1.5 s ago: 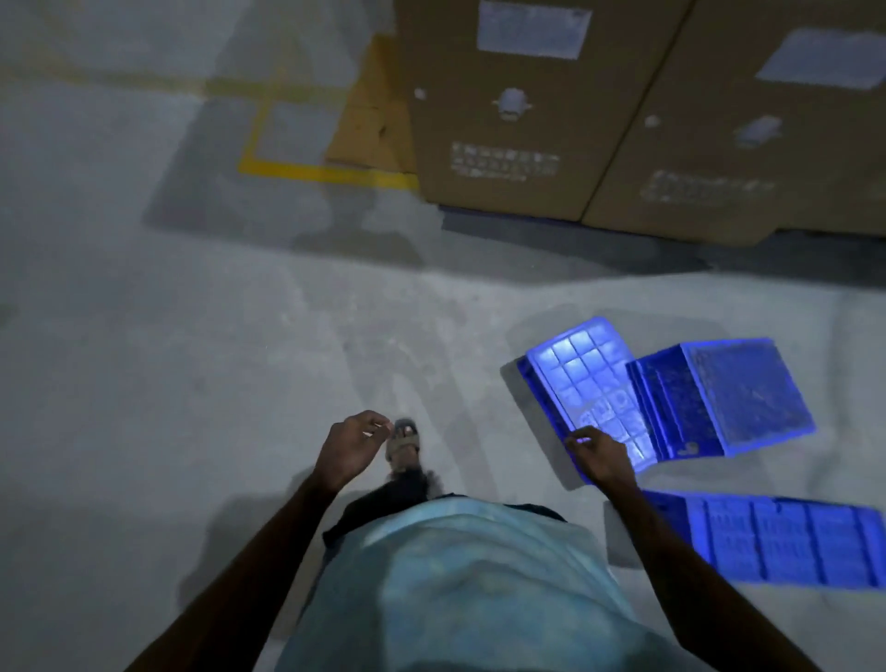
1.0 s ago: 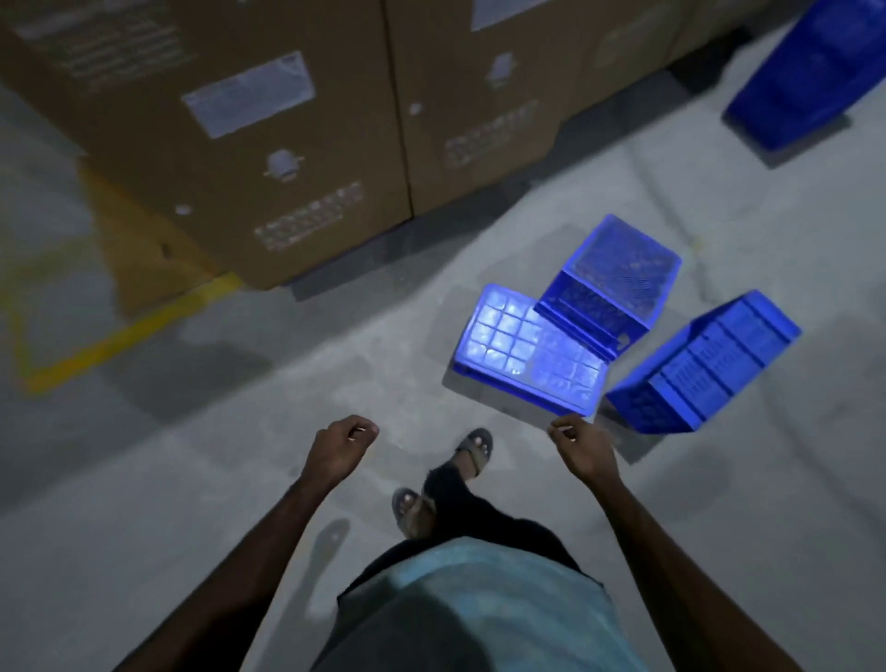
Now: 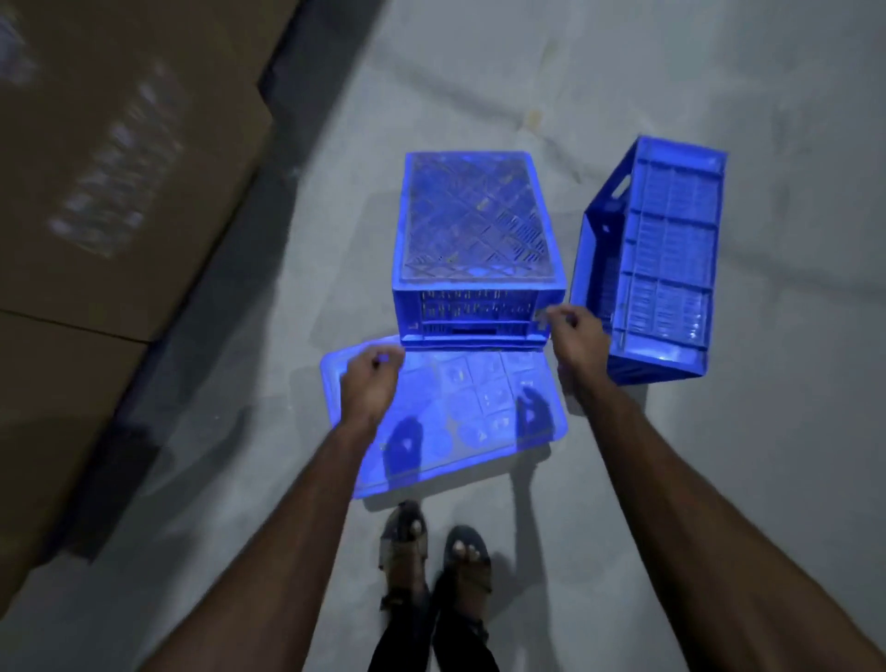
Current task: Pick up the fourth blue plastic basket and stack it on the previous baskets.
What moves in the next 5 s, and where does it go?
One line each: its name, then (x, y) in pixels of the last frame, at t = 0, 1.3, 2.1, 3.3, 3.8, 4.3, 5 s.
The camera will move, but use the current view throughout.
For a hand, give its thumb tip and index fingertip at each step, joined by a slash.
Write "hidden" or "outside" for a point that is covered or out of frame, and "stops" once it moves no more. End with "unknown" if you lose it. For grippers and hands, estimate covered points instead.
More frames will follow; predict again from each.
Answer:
blue plastic basket with lattice bottom: (475, 242) (463, 280) (447, 380) (462, 421) (515, 545) outside (491, 645)
left hand: (401, 361)/(404, 368) (397, 372)/(387, 357) (392, 465)/(360, 452) (430, 307)/(386, 311) (341, 485)/(363, 516) (328, 670)/outside outside
right hand: (550, 308)/(549, 315) (537, 375)/(546, 377) (544, 483)/(559, 455) (552, 517)/(570, 542) outside outside outside

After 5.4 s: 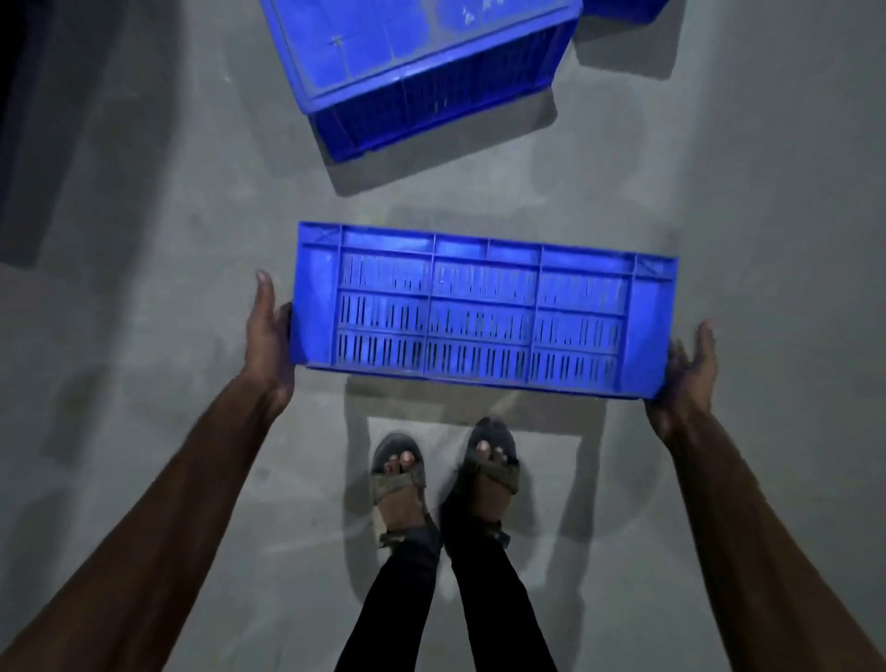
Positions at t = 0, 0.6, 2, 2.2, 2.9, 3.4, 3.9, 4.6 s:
blue plastic basket with lattice bottom: (480, 310) (477, 308) (472, 297) (471, 298) (467, 316) (503, 450) hidden hidden
left hand: (270, 274)/(330, 292) (331, 187)/(317, 227) (367, 255)/(340, 270) (342, 240)/(332, 245) (318, 270)/(303, 252) (96, 313)/(108, 257) unknown
right hand: (692, 315)/(654, 327) (677, 208)/(651, 255) (625, 256)/(594, 287) (622, 258)/(615, 267) (627, 288)/(643, 261) outside unknown

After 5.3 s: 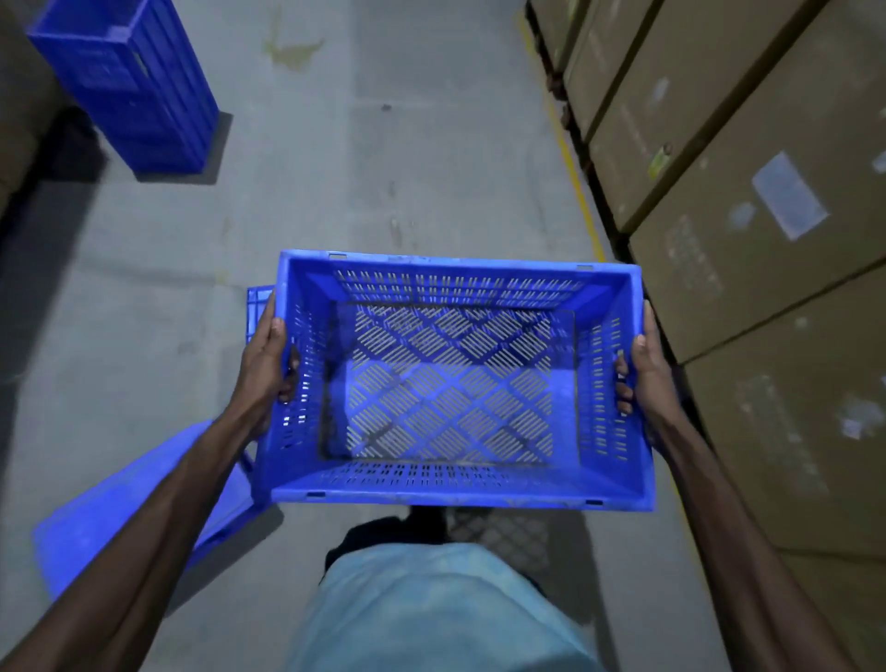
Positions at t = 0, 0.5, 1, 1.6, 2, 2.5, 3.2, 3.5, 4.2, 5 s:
blue plastic basket with lattice bottom: (457, 381) (453, 159) (415, 24) outside outside outside outside outside outside outside
left hand: (281, 319)/(278, 293) (319, 110)/(314, 95) outside outside outside outside outside outside outside outside
right hand: (632, 333)/(644, 304) (576, 117)/(581, 100) outside outside outside outside outside outside outside outside

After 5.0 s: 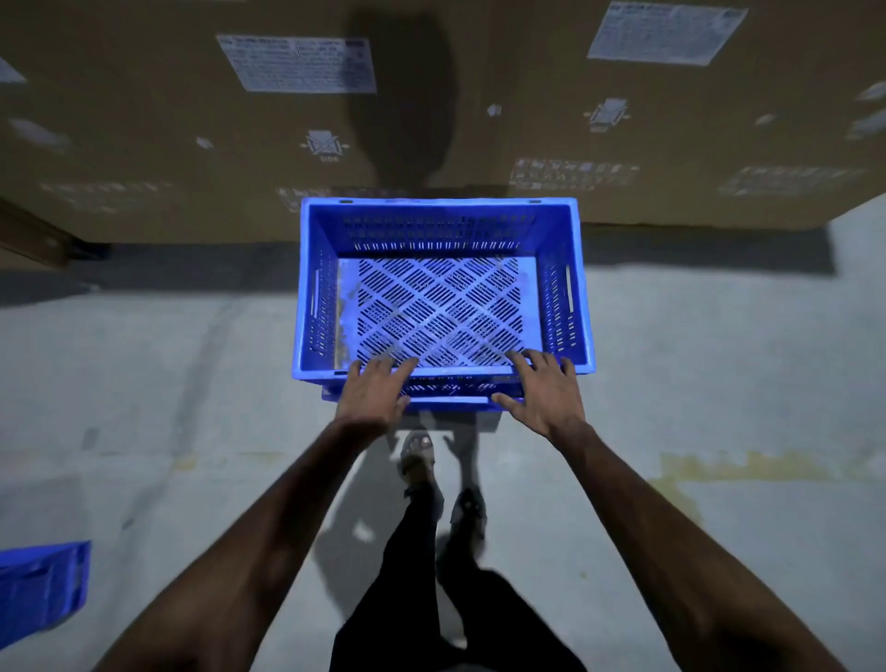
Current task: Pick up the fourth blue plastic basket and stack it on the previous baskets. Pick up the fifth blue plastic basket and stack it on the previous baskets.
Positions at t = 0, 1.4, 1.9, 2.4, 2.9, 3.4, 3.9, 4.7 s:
blue plastic basket with lattice bottom: (442, 294) (444, 317) (443, 319) (443, 321) (442, 334) stops
left hand: (411, 396)/(414, 356) (414, 401)/(387, 401) (406, 398)/(381, 396) (406, 402)/(385, 398) (385, 477)/(385, 483) (327, 655)/(336, 647) outside outside
right hand: (496, 395)/(513, 355) (486, 405)/(519, 390) (478, 407)/(509, 394) (479, 408)/(511, 394) (481, 466)/(494, 430) (443, 583)/(447, 577) outside outside

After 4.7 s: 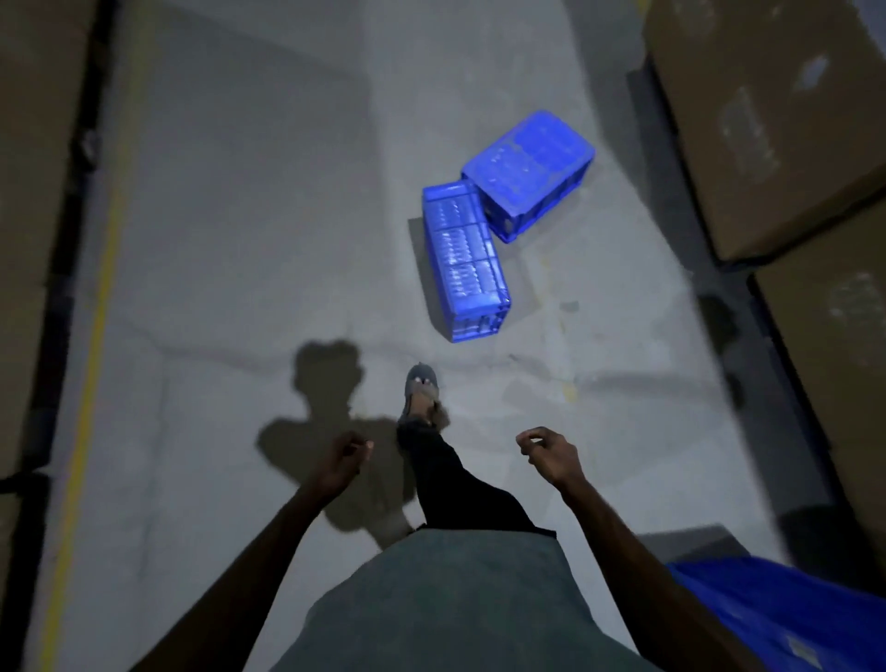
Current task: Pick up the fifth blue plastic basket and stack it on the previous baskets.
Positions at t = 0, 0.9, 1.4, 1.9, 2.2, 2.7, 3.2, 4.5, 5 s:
blue plastic basket with solid bottom: (529, 173) (529, 173) (529, 173) (529, 173) (529, 173) (529, 173) (529, 173) (531, 164) (568, 155)
left hand: (372, 450)/(365, 457) (252, 121)/(252, 132) outside outside outside outside outside (590, 137)/(584, 148) (631, 106)/(611, 114)
right hand: (518, 442)/(517, 447) (406, 137)/(412, 142) (407, 32)/(420, 41) outside outside outside outside (515, 177)/(495, 191) (501, 146)/(506, 154)

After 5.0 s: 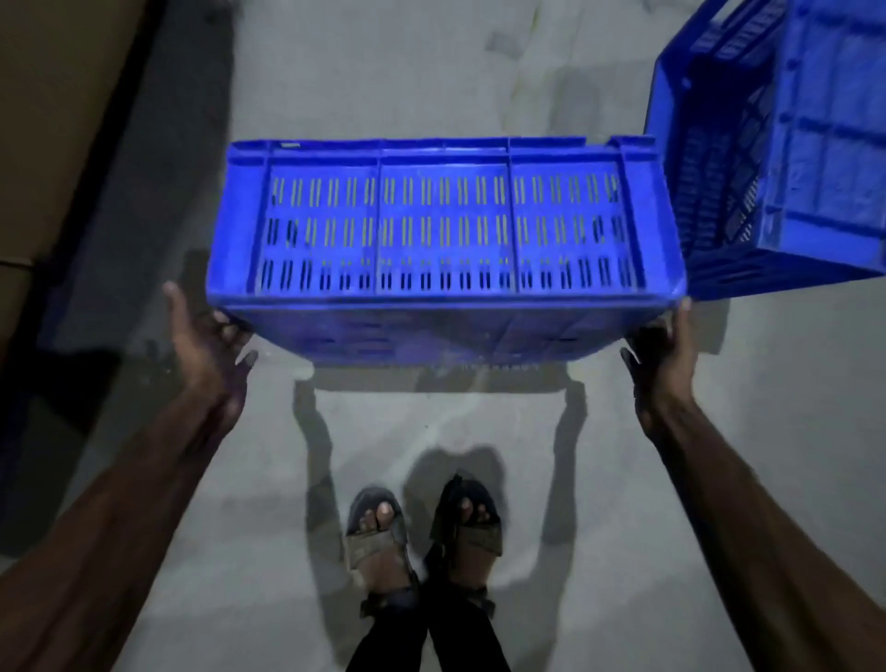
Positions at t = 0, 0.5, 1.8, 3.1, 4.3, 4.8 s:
blue plastic basket with solid bottom: (446, 242) (439, 272) (440, 399) (421, 446) (448, 638) hidden
left hand: (178, 289)/(252, 308) (234, 282)/(253, 291) (394, 464)/(402, 442) (277, 409)/(260, 383) (202, 582)/(191, 509) unknown
right hand: (680, 299)/(630, 302) (642, 323)/(617, 324) (469, 462)/(485, 442) (577, 431)/(592, 418) (722, 640)/(734, 579) unknown

